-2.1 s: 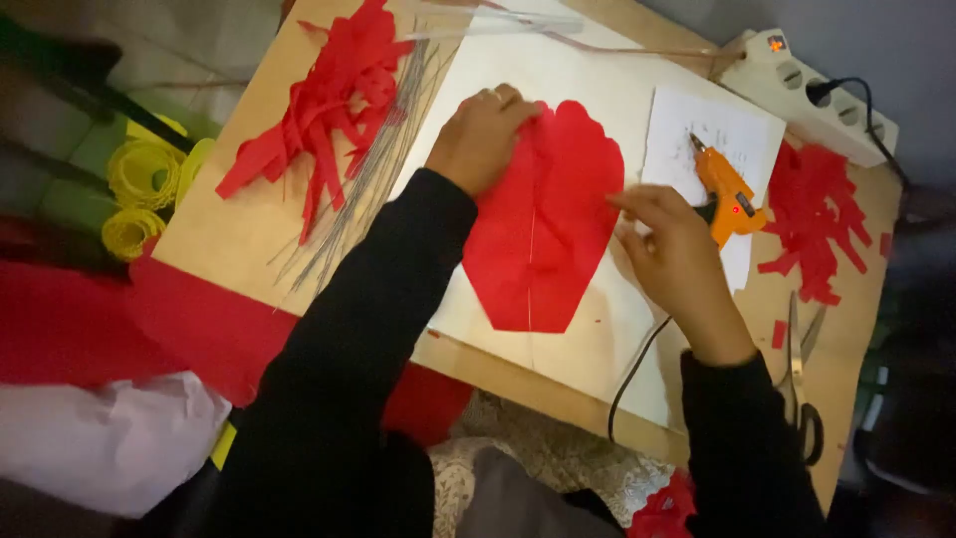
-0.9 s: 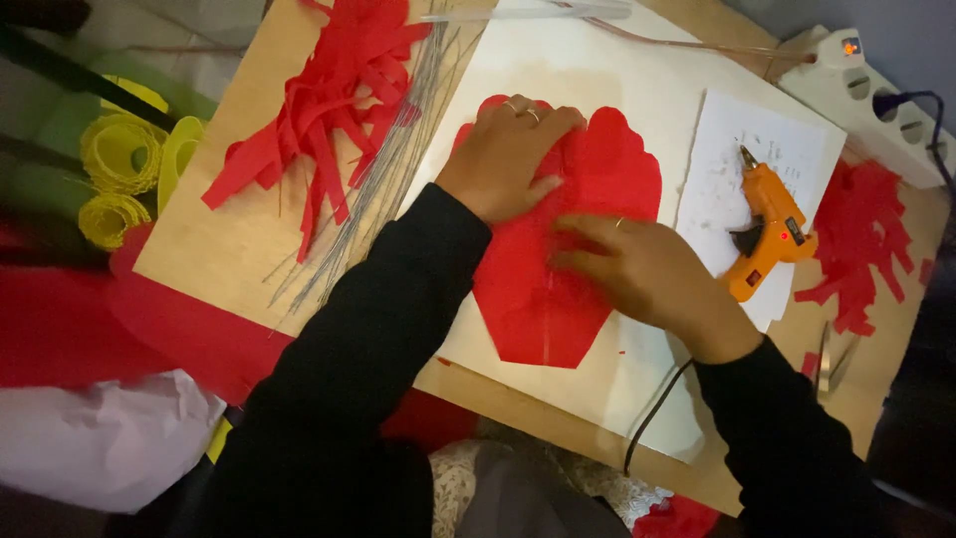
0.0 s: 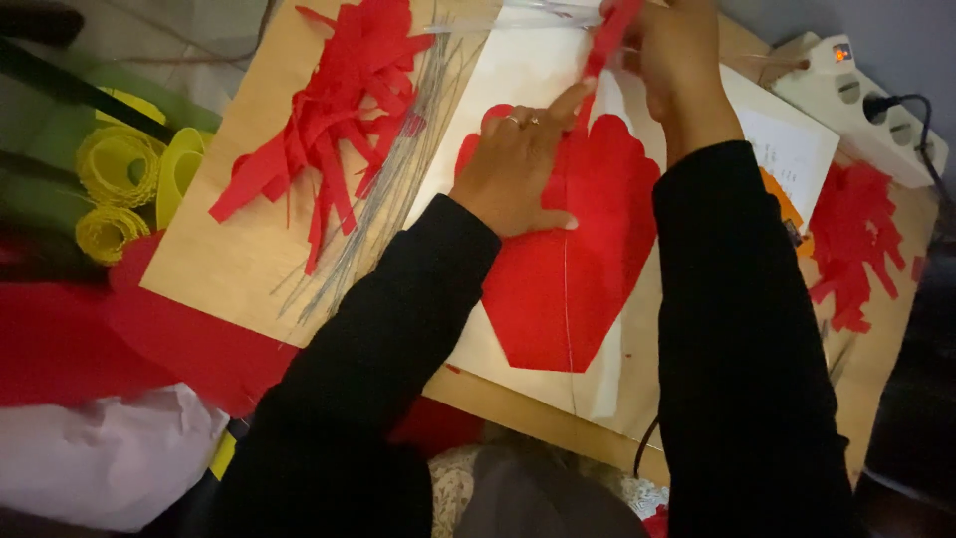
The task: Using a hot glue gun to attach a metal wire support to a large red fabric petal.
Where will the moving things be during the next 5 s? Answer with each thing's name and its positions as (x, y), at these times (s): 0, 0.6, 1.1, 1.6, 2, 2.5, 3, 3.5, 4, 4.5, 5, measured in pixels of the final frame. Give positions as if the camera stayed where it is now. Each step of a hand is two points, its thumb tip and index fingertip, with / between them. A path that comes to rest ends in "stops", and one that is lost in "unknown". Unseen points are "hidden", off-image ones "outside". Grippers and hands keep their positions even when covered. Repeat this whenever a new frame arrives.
orange hot glue gun: (787, 217) (787, 217) (770, 225) (802, 231) (816, 220) (668, 198) (630, 193) (623, 192) (624, 199) stops
narrow red fabric strip: (605, 45) (574, 96) stops
left hand: (579, 233)/(586, 84) (573, 227)/(590, 132) (577, 230)/(587, 128) (572, 232)/(589, 121) stops
right hand: (617, 25)/outside (760, 152)/(765, 170) (729, 250)/(758, 275) (777, 266)/(758, 273) (780, 272)/(771, 243) (647, 232)/(641, 228) (628, 207)/(607, 223) (619, 207)/(602, 227) (619, 213)/(623, 273) (623, 213)/(613, 228) (622, 215)/(614, 225)

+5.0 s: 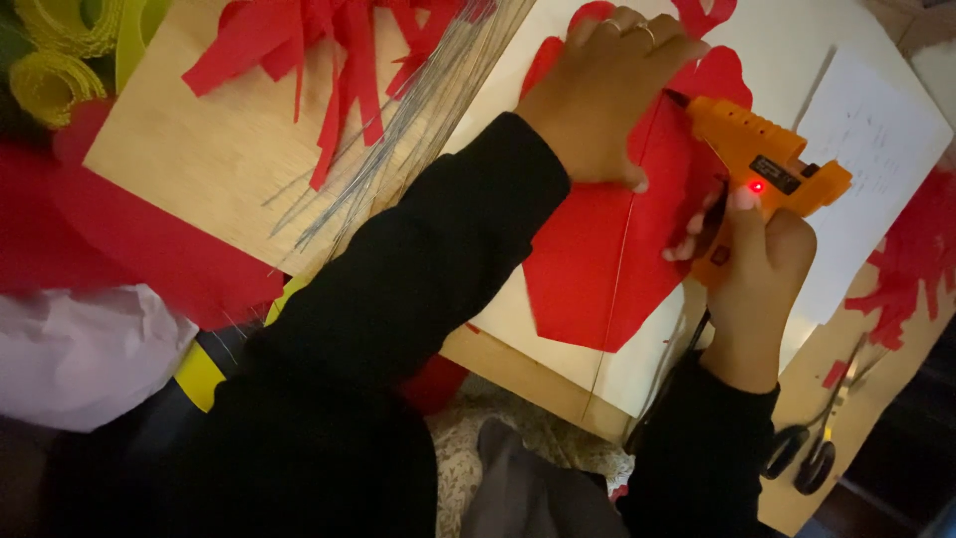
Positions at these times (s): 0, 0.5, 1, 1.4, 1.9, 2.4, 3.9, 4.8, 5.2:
right hand: (739, 183)/(709, 193) (739, 182)/(710, 199) (741, 192)/(711, 203) (736, 194)/(713, 195) (733, 195)/(714, 189) (735, 195)/(707, 217) (732, 198)/(705, 216) (734, 196)/(706, 209) (743, 205)/(714, 219)

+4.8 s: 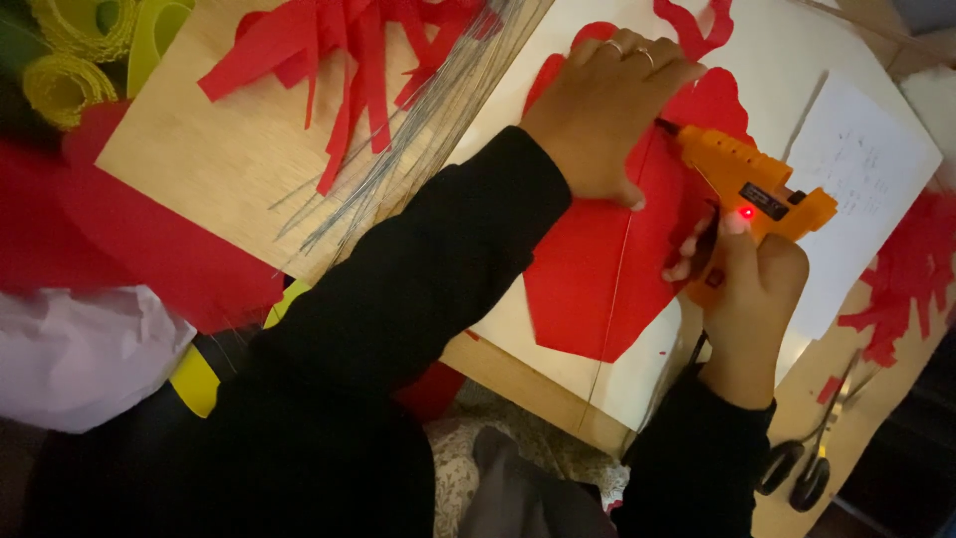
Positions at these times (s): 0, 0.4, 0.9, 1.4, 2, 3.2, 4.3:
orange hot glue gun: (748, 193) (759, 198) (756, 198) (756, 199) (749, 201) (759, 212) (754, 217)
right hand: (729, 211)/(702, 223) (738, 220)/(710, 233) (737, 216)/(713, 220) (733, 219)/(709, 241) (732, 217)/(704, 249) (741, 226)/(709, 266) (736, 233)/(710, 279)

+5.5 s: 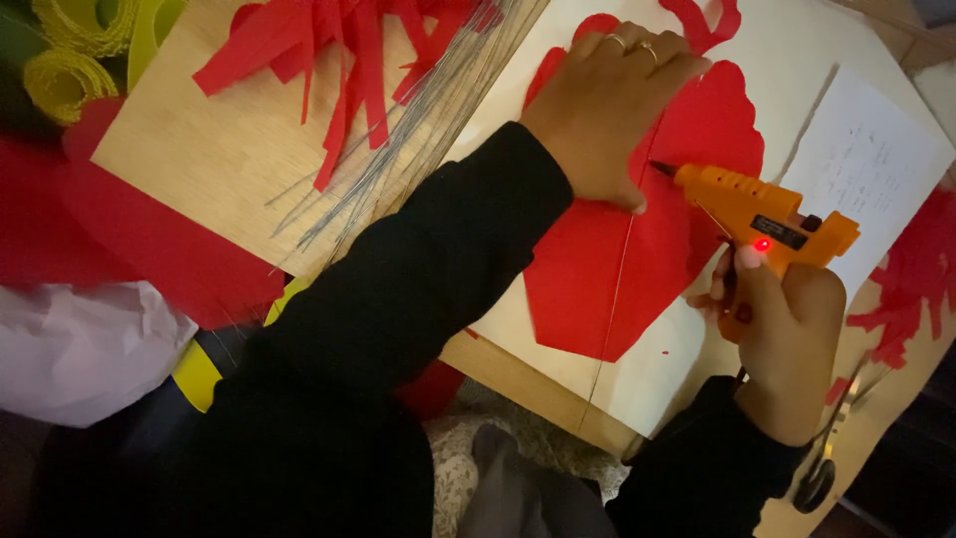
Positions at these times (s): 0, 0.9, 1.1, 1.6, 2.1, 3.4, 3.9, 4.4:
orange hot glue gun: (763, 223) (757, 227) (760, 226) (761, 228) (859, 224) (857, 256) stops
narrow red fabric strip: (705, 25) (705, 25) (705, 25) (705, 25) (705, 25) (764, 159) (643, 209) (632, 204)
left hand: (638, 217)/(702, 60) (637, 224)/(701, 59) (635, 223)/(701, 59) (636, 221)/(701, 59) (638, 224)/(701, 59) (634, 222)/(724, 18) (650, 212)/(714, 54) (621, 227)/(705, 63)
right hand: (744, 235)/(714, 291) (737, 243)/(718, 313) (739, 241)/(720, 294) (741, 243)/(723, 306) (880, 247)/(833, 215) (740, 178)/(737, 169) (673, 286)/(655, 216) (656, 253)/(645, 225)

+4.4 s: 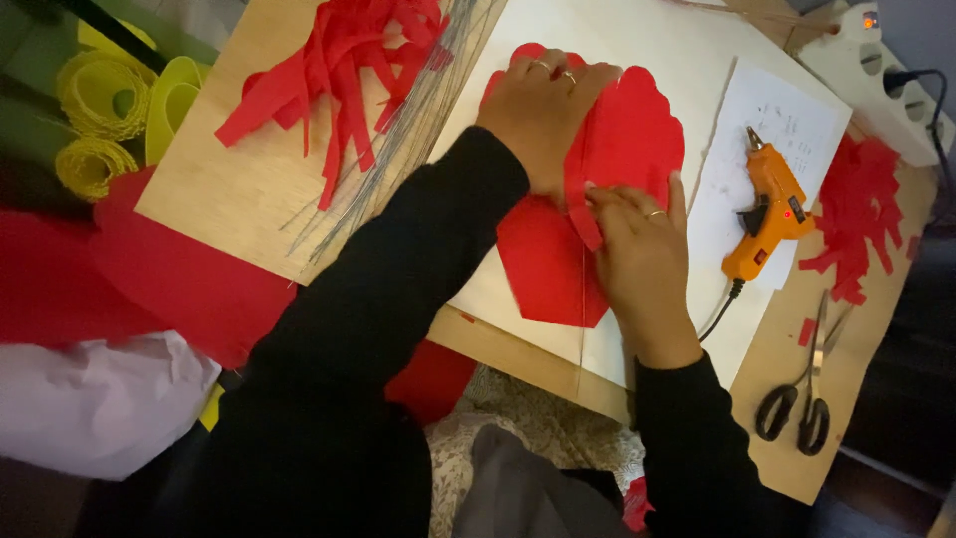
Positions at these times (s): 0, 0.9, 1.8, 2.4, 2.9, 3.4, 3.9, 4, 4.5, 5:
narrow red fabric strip: (578, 187) (580, 204) (565, 202) (567, 209) (561, 214) (561, 233) (587, 220) (623, 175) (598, 42) (577, 78)
left hand: (576, 210)/(612, 67) (591, 176)/(603, 61) (598, 175)/(604, 40) (591, 201)/(606, 51) (589, 202)/(601, 59) (591, 213)/(611, 113) (564, 191)/(591, 165) (565, 175)/(606, 131) (591, 150)/(606, 86) (593, 156)/(604, 127)
right hand: (606, 224)/(592, 202) (631, 184)/(599, 133) (633, 139)/(586, 96) (590, 113)/(598, 137) (578, 191)/(584, 161) (592, 290)/(576, 244) (585, 251)/(586, 234) (633, 190)/(634, 176) (735, 85)/(739, 56) (739, 239)/(750, 270)

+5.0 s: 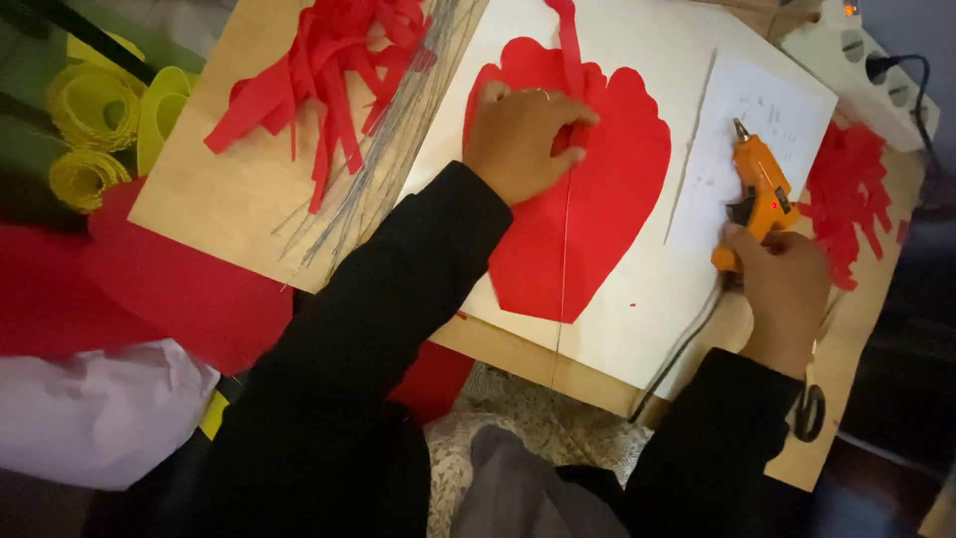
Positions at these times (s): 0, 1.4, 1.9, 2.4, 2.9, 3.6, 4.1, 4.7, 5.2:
orange hot glue gun: (763, 194) (606, 201) (592, 198) (597, 200) (598, 200) (604, 208) (608, 211) (589, 215) (592, 213)
left hand: (581, 149)/(591, 121) (572, 214)/(587, 119) (573, 213)/(586, 120) (570, 212)/(586, 119) stops
right hand: (729, 228)/(741, 258) (618, 234)/(611, 238) (611, 230)/(606, 232) (611, 232)/(603, 249) (614, 231)/(608, 253) (616, 237)/(599, 289) (622, 251)/(620, 245) (610, 253)/(593, 261) (611, 249)/(597, 256)

